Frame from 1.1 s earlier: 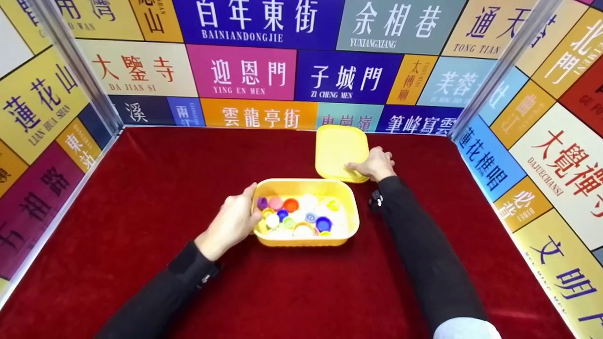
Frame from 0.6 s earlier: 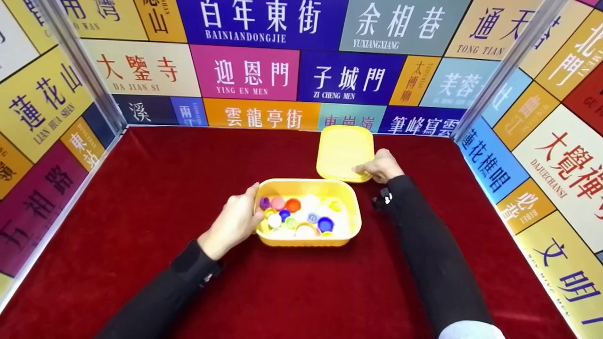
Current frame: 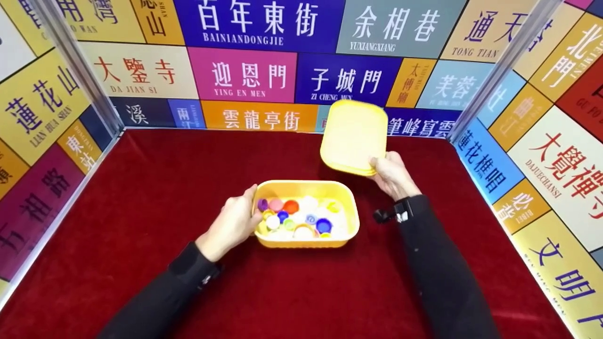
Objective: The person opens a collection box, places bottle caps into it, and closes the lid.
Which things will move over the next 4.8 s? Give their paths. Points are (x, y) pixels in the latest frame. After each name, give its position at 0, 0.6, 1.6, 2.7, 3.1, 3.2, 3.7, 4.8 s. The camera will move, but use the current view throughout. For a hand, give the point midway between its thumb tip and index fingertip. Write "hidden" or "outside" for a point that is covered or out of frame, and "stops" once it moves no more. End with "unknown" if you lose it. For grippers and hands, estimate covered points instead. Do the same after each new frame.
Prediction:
yellow plastic box lid: (354, 137) (337, 150) (332, 140) (307, 167) (314, 185) (315, 187) (306, 202) (305, 211)
left hand: (263, 193) (279, 176) (288, 164) (270, 153) (275, 163) (275, 166) (265, 181) (267, 190)
right hand: (370, 153) (363, 170) (361, 162) (355, 166) (364, 166) (362, 169) (353, 181) (349, 193)

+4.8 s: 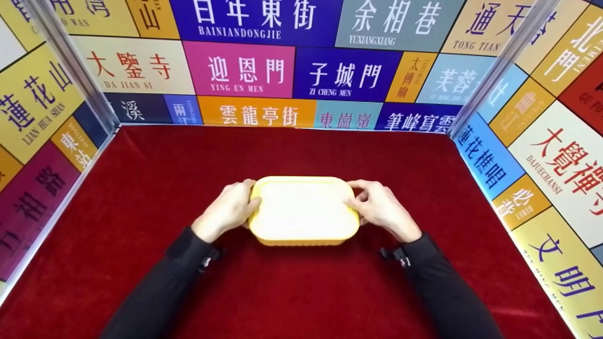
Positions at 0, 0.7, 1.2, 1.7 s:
left hand: (265, 188) (280, 180) (302, 193) unknown
right hand: (349, 190) (347, 182) (327, 194) unknown

